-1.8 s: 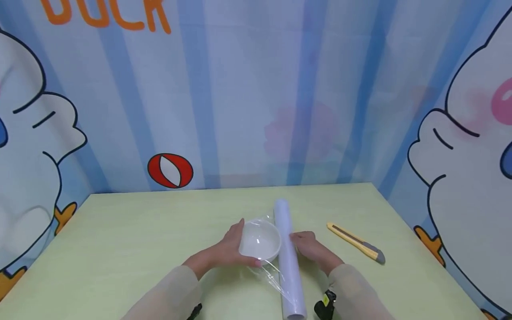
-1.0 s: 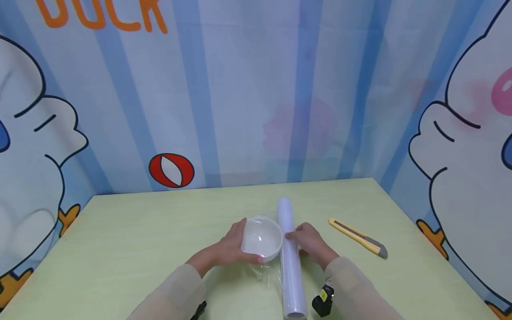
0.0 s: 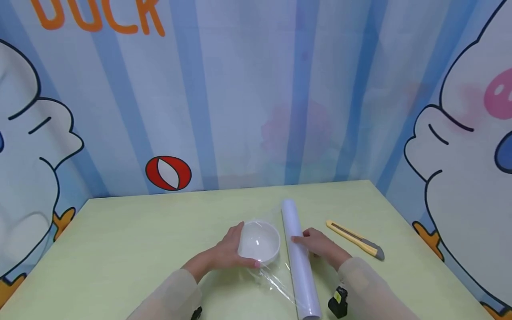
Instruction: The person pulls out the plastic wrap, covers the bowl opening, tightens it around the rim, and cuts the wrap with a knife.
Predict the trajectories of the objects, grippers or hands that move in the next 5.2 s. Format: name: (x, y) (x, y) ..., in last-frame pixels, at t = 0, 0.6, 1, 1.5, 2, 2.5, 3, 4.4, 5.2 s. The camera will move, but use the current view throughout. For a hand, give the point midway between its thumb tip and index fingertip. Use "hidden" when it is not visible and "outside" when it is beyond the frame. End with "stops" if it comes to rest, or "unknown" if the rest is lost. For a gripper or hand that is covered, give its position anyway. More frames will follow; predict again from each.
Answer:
roll of plastic wrap: (298, 257) (296, 257) (302, 257) (306, 259) (306, 260) (308, 262) stops
yellow and gray utility knife: (356, 240) (356, 240) (356, 240) (356, 240) (356, 240) (356, 240) (356, 240) (356, 239) (330, 232)
right hand: (293, 233) (294, 237) (298, 237) (300, 237) (300, 239) (303, 238) (304, 234) (355, 234) (322, 229)

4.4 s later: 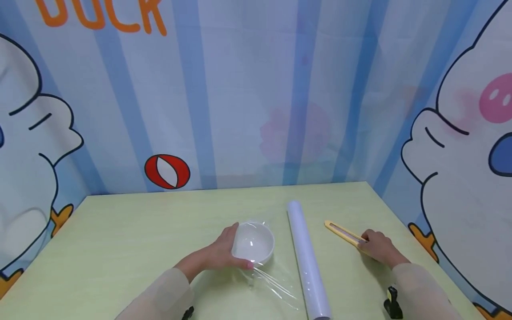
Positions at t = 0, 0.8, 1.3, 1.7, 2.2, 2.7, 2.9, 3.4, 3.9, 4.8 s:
yellow and gray utility knife: (353, 239) (326, 232) (314, 235) (311, 234) (306, 238) (306, 238) (305, 240) (306, 250) (309, 258) (313, 260)
right hand: (351, 235) (319, 229) (306, 234) (302, 232) (299, 236) (297, 230) (296, 232) (295, 238) (298, 243) (300, 244)

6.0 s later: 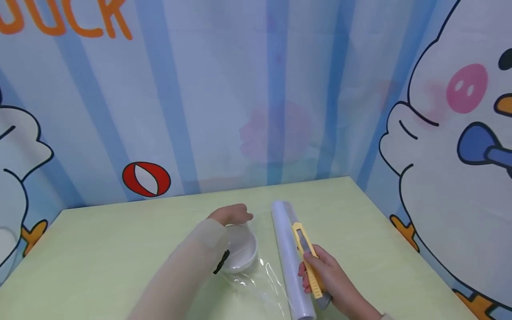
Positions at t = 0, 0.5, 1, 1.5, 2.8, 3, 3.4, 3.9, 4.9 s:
yellow and gray utility knife: (310, 263) (306, 261) (288, 234) (272, 238) (284, 247) (286, 248) (296, 258) (310, 274) outside
left hand: (250, 211) (254, 215) (255, 217) (254, 218) (258, 216) (259, 216) (260, 213) stops
right hand: (296, 246) (295, 243) (279, 220) (268, 226) (278, 237) (278, 237) (283, 246) (294, 262) (326, 312)

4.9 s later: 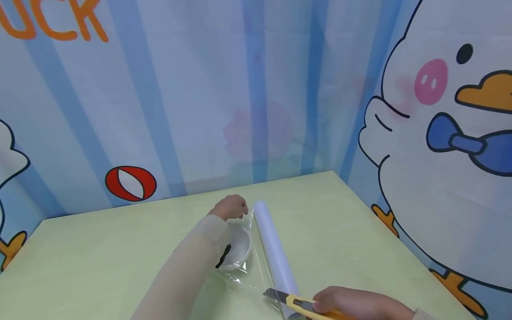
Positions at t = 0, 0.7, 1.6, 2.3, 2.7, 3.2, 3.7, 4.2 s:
yellow and gray utility knife: (322, 314) (315, 317) (311, 267) (310, 257) (311, 259) (308, 262) stops
left hand: (247, 208) (244, 206) (222, 239) (226, 242) stops
right hand: (312, 301) (316, 317) (301, 240) (304, 230) (306, 233) (304, 238) stops

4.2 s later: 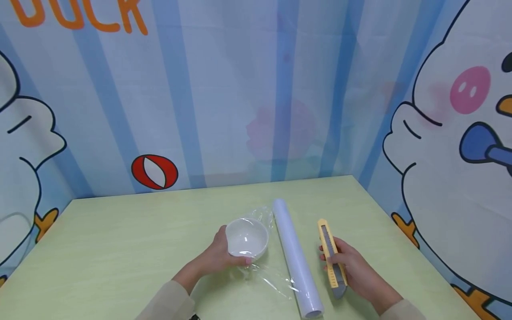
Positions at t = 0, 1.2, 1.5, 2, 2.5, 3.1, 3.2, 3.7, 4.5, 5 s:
roll of plastic wrap: (294, 254) (294, 254) (294, 254) (293, 255) (298, 254) (309, 251) (310, 252) (324, 244) stops
yellow and gray utility knife: (332, 258) (333, 242) (333, 244) (330, 244) stops
right hand: (320, 241) (324, 226) (324, 229) (290, 224) (293, 229) (308, 222) (305, 216) (266, 205) (257, 220) (258, 228)

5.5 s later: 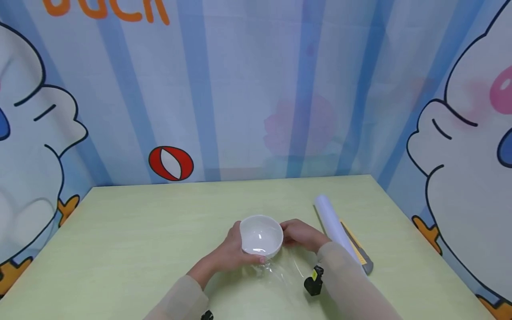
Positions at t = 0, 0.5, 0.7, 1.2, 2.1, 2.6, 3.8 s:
clear plastic wrap sheet: (274, 247) (272, 249) (269, 246) (264, 239) (265, 238) (264, 238) hidden
right hand: (273, 229) (284, 231) (275, 245) (267, 265) (282, 250) (280, 236) unknown

